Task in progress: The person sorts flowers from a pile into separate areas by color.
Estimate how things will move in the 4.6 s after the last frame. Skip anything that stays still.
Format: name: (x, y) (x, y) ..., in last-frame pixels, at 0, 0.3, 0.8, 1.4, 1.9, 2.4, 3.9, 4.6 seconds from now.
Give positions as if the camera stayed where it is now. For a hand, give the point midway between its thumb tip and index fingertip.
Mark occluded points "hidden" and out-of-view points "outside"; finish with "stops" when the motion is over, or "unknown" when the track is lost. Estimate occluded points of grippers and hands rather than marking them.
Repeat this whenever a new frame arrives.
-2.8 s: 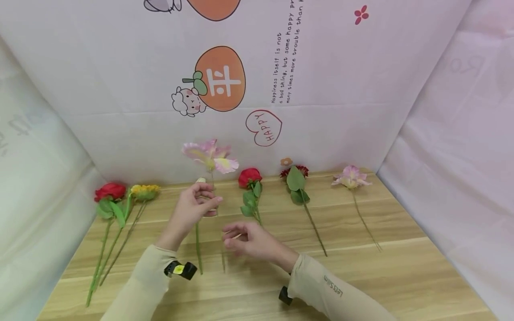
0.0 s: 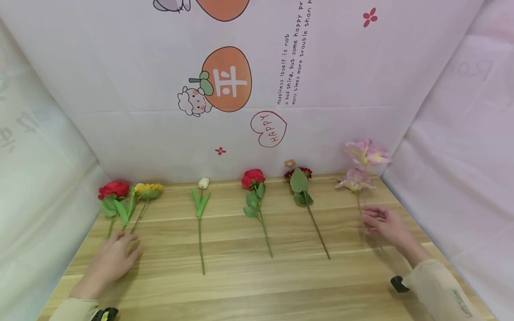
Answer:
pink and yellow flower: (366, 169) (368, 188) (368, 194) stops
yellow sunflower: (146, 205) (146, 205) (146, 205) (146, 205) (143, 208) (145, 207) (151, 187) (184, 171)
left hand: (144, 242) (138, 246) (131, 244) (132, 253) (132, 256) (130, 259) (150, 238) (188, 224)
right hand: (368, 213) (377, 221) (376, 227) (378, 226) (379, 222) (375, 222) (358, 220) (334, 220)

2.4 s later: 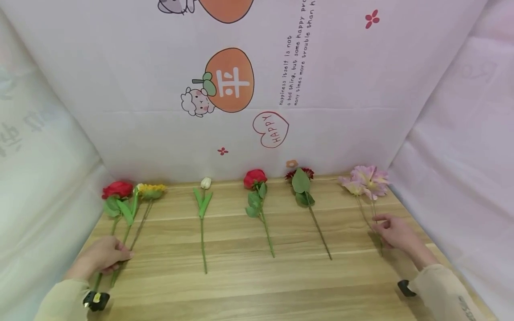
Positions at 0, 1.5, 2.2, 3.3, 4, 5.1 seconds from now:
yellow sunflower: (149, 206) (153, 186) (186, 169) (227, 156) (244, 161) (243, 164)
left hand: (133, 257) (153, 237) (191, 223) (242, 203) (255, 199) (260, 195)
right hand: (377, 223) (360, 221) (335, 220) (257, 239) (255, 243) (258, 222)

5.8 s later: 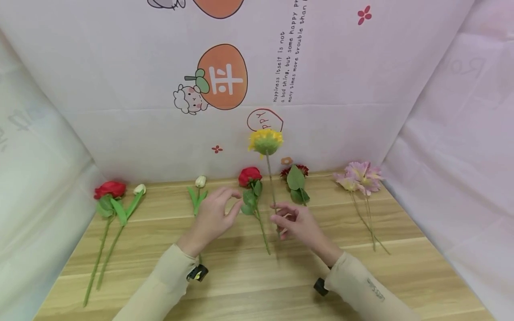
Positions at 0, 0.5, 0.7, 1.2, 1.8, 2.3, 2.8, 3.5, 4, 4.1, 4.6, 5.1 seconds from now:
yellow sunflower: (268, 161) (304, 164) (311, 168) (315, 187) stops
left hand: (247, 200) (209, 217) (195, 220) (175, 230) (165, 239) (161, 239) (144, 238) (131, 237) (129, 238) stops
right hand: (275, 212) (306, 205) (314, 206) (320, 213) (319, 215) (320, 213) (318, 213) (316, 217) (312, 219) stops

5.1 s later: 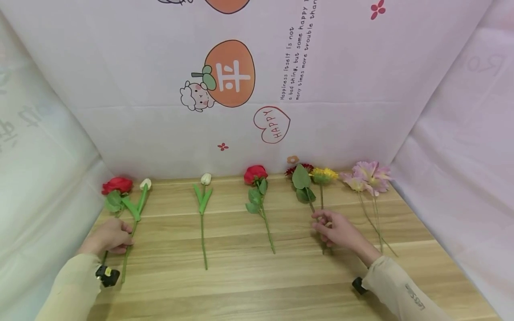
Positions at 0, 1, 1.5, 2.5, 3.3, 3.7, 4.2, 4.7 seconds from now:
white tulip: (137, 218) (140, 211) (144, 200) (179, 187) (198, 189) (200, 193) stops
left hand: (136, 237) (138, 233) (146, 216) (190, 207) (212, 206) stops
right hand: (317, 221) (315, 219) (303, 219) (259, 218) (220, 240) (219, 240) (216, 242) (215, 243)

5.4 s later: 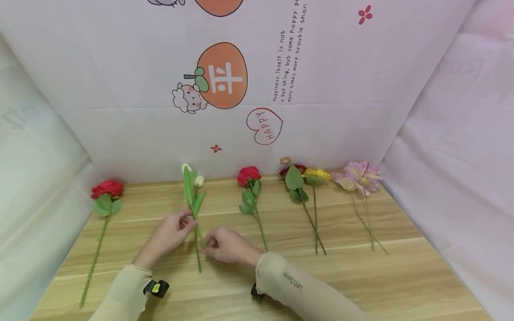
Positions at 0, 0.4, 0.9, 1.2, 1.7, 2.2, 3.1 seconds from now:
left hand: (200, 218) (201, 223) (200, 226) (200, 227) (198, 228) (180, 221) (114, 221)
right hand: (210, 249) (211, 252) (207, 251) (206, 251) (209, 249) (215, 245) (229, 241)

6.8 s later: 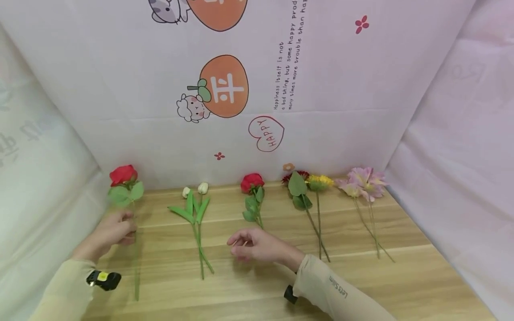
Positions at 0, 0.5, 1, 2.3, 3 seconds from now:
red rose: (132, 208) (170, 192) (201, 186) (234, 194) (248, 206)
left hand: (140, 222) (184, 206) (216, 200) (243, 209) (257, 228)
right hand: (235, 249) (231, 248) (231, 245) (260, 242) (274, 240)

